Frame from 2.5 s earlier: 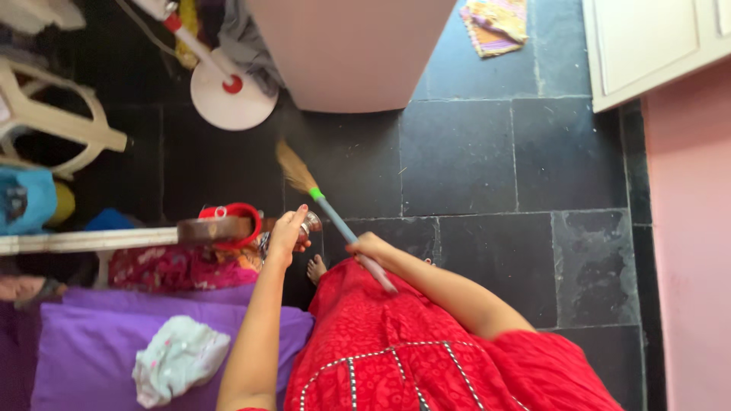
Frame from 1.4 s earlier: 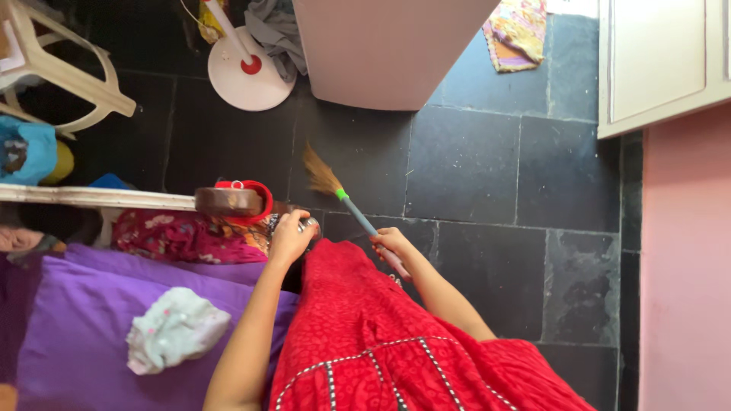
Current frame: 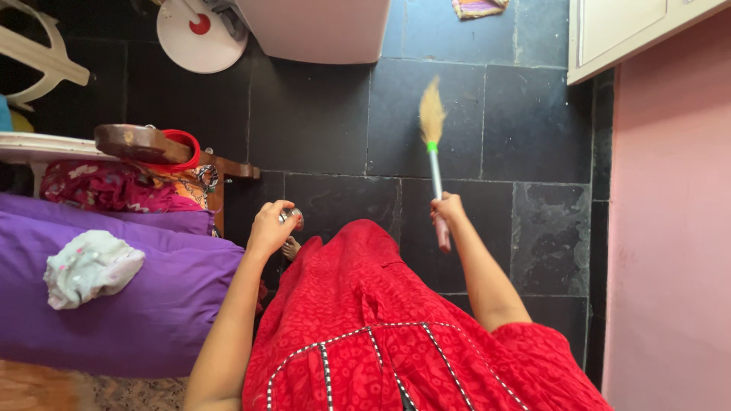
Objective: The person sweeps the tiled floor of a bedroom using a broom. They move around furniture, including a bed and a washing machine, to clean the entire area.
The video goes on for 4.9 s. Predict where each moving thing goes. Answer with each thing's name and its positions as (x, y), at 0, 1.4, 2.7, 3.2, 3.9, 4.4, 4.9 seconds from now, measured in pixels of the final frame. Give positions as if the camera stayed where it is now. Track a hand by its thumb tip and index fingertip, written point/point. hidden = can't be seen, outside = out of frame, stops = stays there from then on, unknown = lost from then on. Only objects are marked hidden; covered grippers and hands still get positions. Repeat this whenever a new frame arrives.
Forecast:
grass broom with pink grip: (434, 160) (320, 140) (398, 18) outside outside outside outside
small shiny steel pot: (291, 217) (184, 77) outside outside outside outside outside
left hand: (297, 216)/(291, 206) (179, 67)/(180, 61) outside outside outside outside outside
right hand: (428, 200)/(429, 200) (333, 168)/(332, 173) (412, 37)/(410, 45) outside outside outside outside

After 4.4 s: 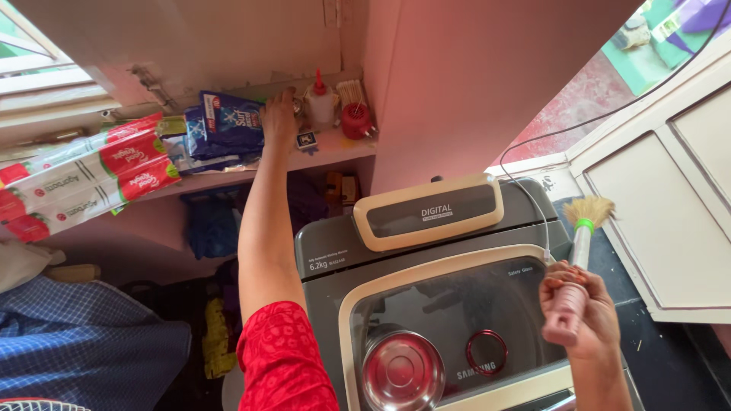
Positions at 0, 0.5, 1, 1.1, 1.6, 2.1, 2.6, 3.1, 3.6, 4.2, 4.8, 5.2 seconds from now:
grass broom with pink grip: (581, 245) (660, 287) outside outside outside outside outside outside outside outside outside outside
left hand: (298, 121)/(293, 90) (301, 127)/(276, 100) outside outside outside outside outside outside outside outside outside outside
right hand: (579, 269)/(573, 266) (683, 351)/(666, 335) outside outside outside outside outside outside outside outside outside outside

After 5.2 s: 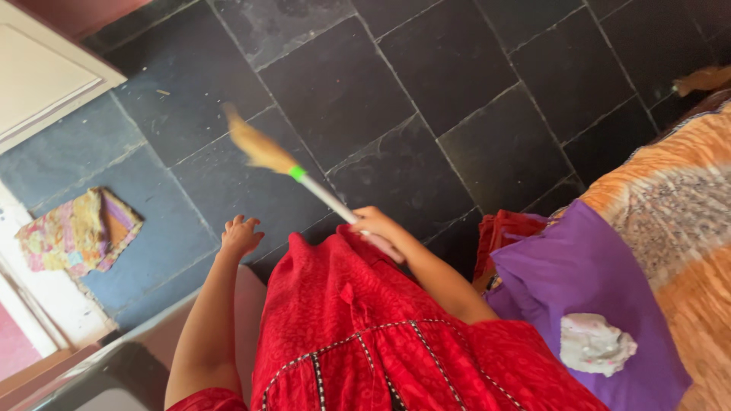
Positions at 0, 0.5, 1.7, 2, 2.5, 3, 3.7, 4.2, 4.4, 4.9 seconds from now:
grass broom with pink grip: (311, 184) (485, 163) (460, 108) (360, 89) (531, 28) (433, 25) outside outside outside outside
left hand: (265, 235)/(260, 220) (299, 209)/(292, 196) (318, 136)/(311, 126) (321, 106)/(314, 98) (348, 67)/(340, 61) (399, 65)/(389, 60) (417, 33)/(403, 19) (417, 29)/(401, 17) (416, 15)/(400, 8) outside
right hand: (351, 229)/(348, 224) (477, 185)/(479, 190) (453, 139)/(457, 144) (387, 124)/(386, 123) (523, 60)/(524, 64) (462, 55)/(455, 56) outside/(585, 1) (483, 29)/(476, 30) (533, 7)/(523, 4) outside

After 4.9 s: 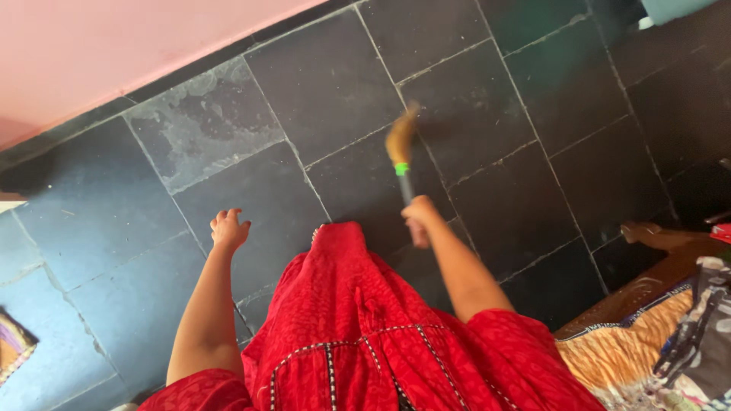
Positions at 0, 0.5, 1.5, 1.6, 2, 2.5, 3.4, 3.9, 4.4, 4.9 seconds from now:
grass broom with pink grip: (405, 182) (322, 147) (340, 135) (366, 112) (478, 68) (293, 127) outside (237, 27) (304, 59) (250, 89)
left hand: (251, 223)/(239, 207) (275, 222)/(260, 212) (336, 229)/(317, 225) (335, 222)/(317, 217) (313, 204)/(296, 198) (265, 206)/(247, 202) (287, 135)/(268, 134) (311, 167)/(295, 175) (310, 171)/(296, 179) (286, 237)/(274, 244)
right hand: (402, 213)/(406, 214) (372, 190)/(364, 181) (394, 154)/(389, 153) (420, 141)/(414, 137) (478, 82)/(482, 87) (339, 145)/(334, 144) (402, 3)/(410, 3) (301, 28)/(291, 30) (329, 68)/(332, 66) (302, 96)/(301, 94)

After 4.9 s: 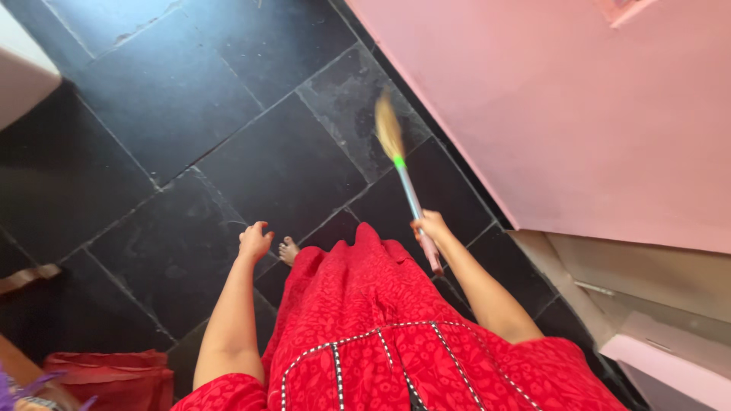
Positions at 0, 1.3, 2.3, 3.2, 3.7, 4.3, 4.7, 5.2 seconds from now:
grass broom with pink grip: (404, 178) (266, 134) (281, 101) (239, 147) (219, 119) (162, 239) (128, 113) (87, 216)
left hand: (275, 231)/(266, 219) (187, 247)/(180, 240) (270, 249)/(259, 247) (252, 251)/(243, 251) (168, 240)/(160, 238) (128, 255)/(127, 257) (124, 290)/(126, 294) (86, 268)/(89, 274)
right hand: (409, 223)/(411, 222) (289, 161)/(290, 165) (341, 130)/(335, 122) (306, 157)/(296, 147) (252, 141)/(255, 138) (209, 222)/(207, 222) (168, 142)/(174, 141) (126, 193)/(134, 195)

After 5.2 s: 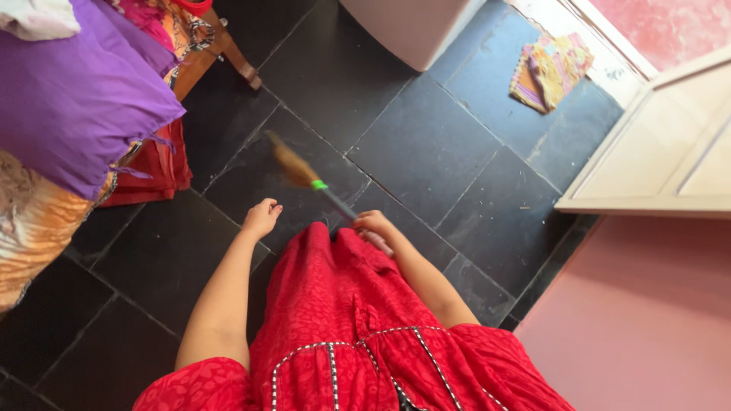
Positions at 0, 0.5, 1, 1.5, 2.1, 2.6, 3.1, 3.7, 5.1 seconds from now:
grass broom with pink grip: (329, 195) (440, 150) (351, 164) (385, 124) (280, 88) (324, 47) outside outside outside
left hand: (283, 205)/(276, 201) (305, 199)/(296, 197) (298, 177)/(290, 174) (257, 146)/(253, 147) (186, 99)/(183, 99) (214, 67)/(213, 68) outside outside outside
right hand: (356, 224)/(354, 227) (444, 189)/(441, 190) (383, 197)/(382, 195) (394, 163)/(392, 163) (301, 121)/(301, 125) (337, 86)/(335, 90) (368, 5)/(367, 16) outside outside

